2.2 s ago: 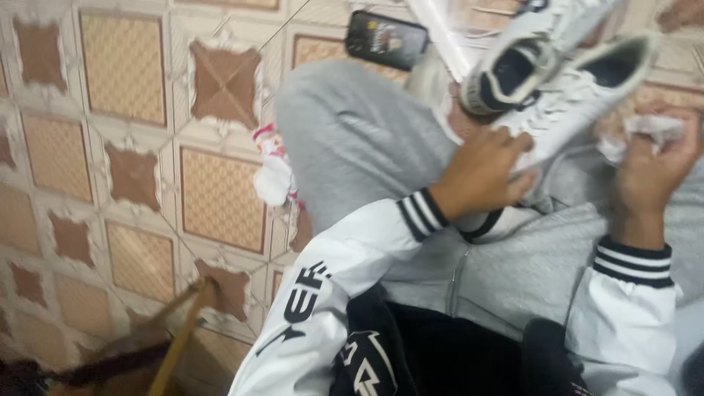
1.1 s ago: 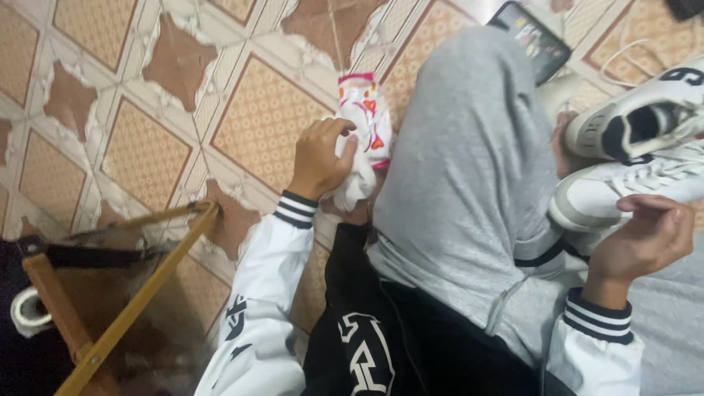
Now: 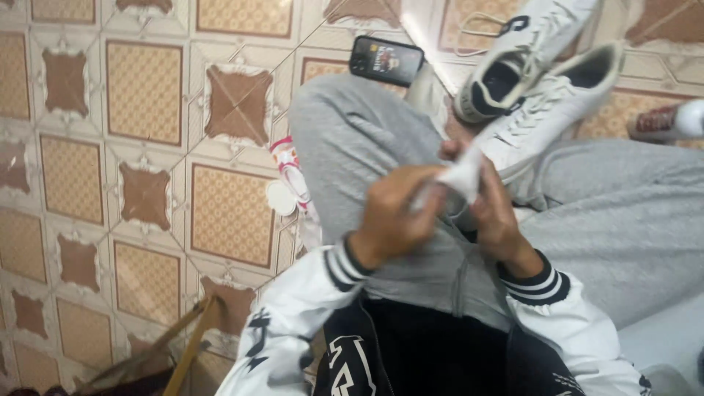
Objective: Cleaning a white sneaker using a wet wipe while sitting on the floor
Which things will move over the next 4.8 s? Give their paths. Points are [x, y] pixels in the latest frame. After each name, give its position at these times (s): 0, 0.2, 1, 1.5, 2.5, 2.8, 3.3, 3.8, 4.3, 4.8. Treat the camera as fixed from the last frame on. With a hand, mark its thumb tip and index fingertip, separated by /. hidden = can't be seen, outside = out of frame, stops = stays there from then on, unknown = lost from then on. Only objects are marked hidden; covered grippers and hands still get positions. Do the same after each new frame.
fresh white wet wipe: [460, 178] [550, 169] [582, 160] [584, 157] [570, 154] [568, 152] [516, 171] [511, 164] [556, 145] [560, 137]
left hand: [441, 189]/[444, 171] [534, 203]/[548, 165] [563, 172]/[553, 141] [563, 168]/[551, 146] [517, 137]/[520, 136] [506, 133]/[508, 133] [500, 134]/[499, 142] [494, 98]/[484, 109] [510, 76]/[508, 81] [515, 57]/[509, 58]
right hand: [476, 198]/[465, 139] [545, 208]/[533, 133] [613, 159]/[573, 112] [618, 161]/[584, 111] [596, 156]/[581, 122] [606, 152]/[588, 120] [536, 207]/[511, 186] [555, 196]/[556, 199] [603, 178]/[578, 142] [651, 193]/[589, 129]

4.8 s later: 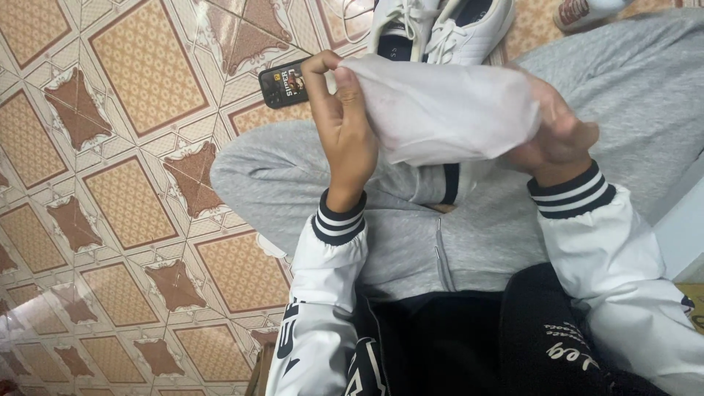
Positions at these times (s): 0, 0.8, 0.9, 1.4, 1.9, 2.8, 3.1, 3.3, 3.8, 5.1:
white sneaker with navy G logo: [460, 42] [460, 42] [460, 42] [460, 42] [460, 42] [460, 42] [460, 42] [460, 42] [460, 42] [411, 138]
fresh white wet wipe: [440, 110] [424, 79] [425, 83] [424, 94] [449, 115] [467, 121] [463, 123] [445, 118] [460, 120] [433, 83]
left hand: [339, 71]/[344, 67] [317, 97]/[321, 96] [324, 105]/[330, 98] [399, 113]/[372, 63] [445, 138]/[413, 80] [429, 129]/[422, 94] [456, 133]/[436, 86] [443, 126]/[433, 99] [448, 112]/[417, 72] [399, 96]/[392, 117]
right hand: [560, 122]/[484, 74] [516, 114]/[513, 11] [492, 115]/[515, 11] [466, 99]/[489, 36] [439, 149]/[454, 96] [500, 108]/[498, 118] [492, 106]/[478, 110] [460, 117]/[454, 109] [452, 106]/[441, 116] [433, 89]/[434, 78]

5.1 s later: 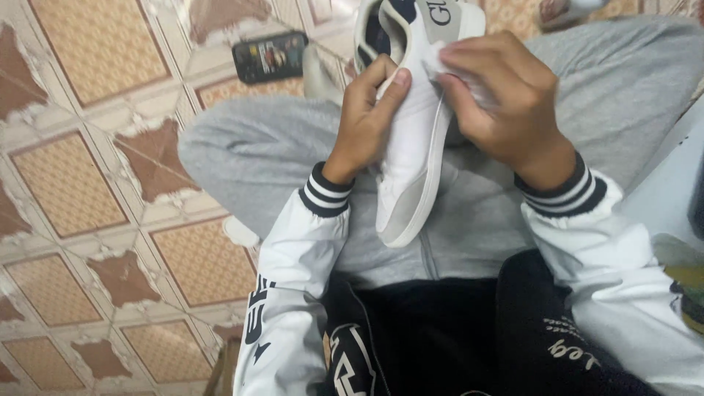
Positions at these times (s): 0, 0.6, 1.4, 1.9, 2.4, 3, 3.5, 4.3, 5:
white sneaker with navy G logo: [418, 116] [385, 147] [394, 148] [390, 148] [392, 138] [397, 141] [394, 141] [401, 162] [463, 108]
fresh white wet wipe: [442, 61] [403, 92] [409, 129] [413, 151] [402, 196] [418, 172] [413, 130] [481, 111] [553, 90]
left hand: [405, 73]/[394, 97] [374, 101]/[377, 99] [375, 92]/[374, 120] [376, 94]/[383, 119] [363, 89]/[386, 123] [350, 87]/[383, 94] [356, 89]/[377, 110] [434, 124]/[413, 135] [418, 116]/[410, 109]
right hand: [440, 67]/[444, 56] [411, 100]/[401, 96] unknown

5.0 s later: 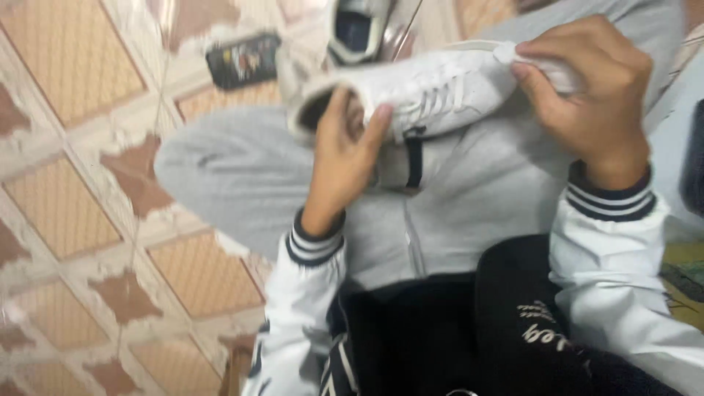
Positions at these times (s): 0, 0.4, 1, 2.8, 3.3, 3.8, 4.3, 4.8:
white sneaker with navy G logo: [412, 93] [451, 78] [443, 77] [446, 70] [452, 62] [451, 77] [438, 85] [424, 83]
fresh white wet wipe: [528, 64] [549, 27] [539, 44] [534, 37] [523, 69] [504, 88] [490, 51] [450, 79]
left hand: [386, 102]/[378, 95] [415, 108]/[412, 103] [409, 105]/[403, 90] [394, 80]/[409, 72] [320, 68]/[383, 72] [327, 115]/[384, 122] [336, 114]/[404, 94] [322, 103]/[398, 80]
right hand: [516, 51]/[523, 46] [534, 14]/[541, 3] [522, 38]/[516, 30] [522, 26]/[520, 22] [501, 60]/[507, 52] [484, 77]/[486, 73] [478, 46]/[478, 40] [458, 74]/[460, 70]

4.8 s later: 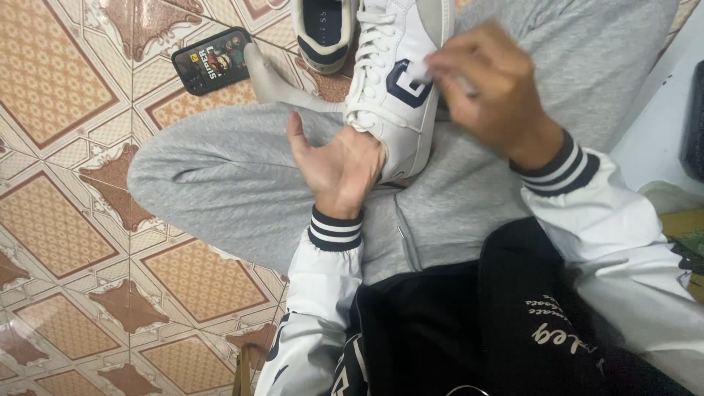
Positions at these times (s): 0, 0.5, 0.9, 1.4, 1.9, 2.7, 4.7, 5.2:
white sneaker with navy G logo: [398, 77] [387, 70] [391, 63] [400, 58] [407, 61] [383, 73] [426, 76] [460, 70]
fresh white wet wipe: [424, 73] [384, 166] hidden hidden hidden hidden [492, 28] outside
left hand: [294, 109]/[372, 77] [284, 103]/[357, 73] [286, 100]/[365, 71] [297, 112]/[371, 75] [302, 119]/[373, 78] [287, 104]/[355, 73] [346, 135]/[402, 99] [392, 164]/[423, 123]
right hand: [432, 66]/[433, 62] [390, 156]/[389, 158] [395, 124]/[394, 128] [394, 119]/[389, 114] [401, 118]/[400, 133] [399, 128]/[401, 130] [489, 6]/[492, 7] outside

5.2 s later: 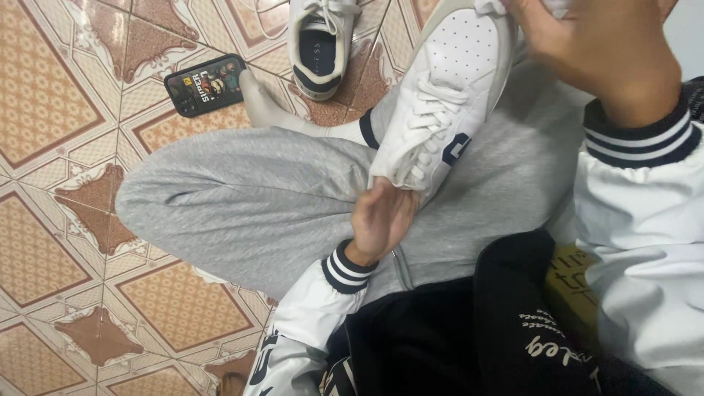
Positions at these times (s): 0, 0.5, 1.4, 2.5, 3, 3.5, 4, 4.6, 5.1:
white sneaker with navy G logo: [442, 101] [440, 119] [413, 156] [393, 135] [387, 108] [401, 114] [408, 110] [412, 111] [384, 106]
fresh white wet wipe: [495, 7] [536, 27] [463, 131] [518, 88] [514, 67] [451, 74] [457, 79] [514, 106] [414, 116]
left hand: [380, 186]/[408, 148] [446, 234]/[427, 166] [460, 232]/[425, 161] [436, 217]/[391, 147] [317, 170]/[371, 124] [356, 135]/[397, 131] [419, 198]/[405, 199] [406, 182]/[408, 112] [391, 177]/[437, 112]
right hand: outside/[578, 25] [541, 3]/[545, 10] [459, 129]/[439, 130] [542, 77]/[519, 84] [505, 52]/[512, 57] [435, 57]/[448, 54] [452, 51]/[477, 50] [512, 87]/[511, 90] [415, 100]/[413, 107]

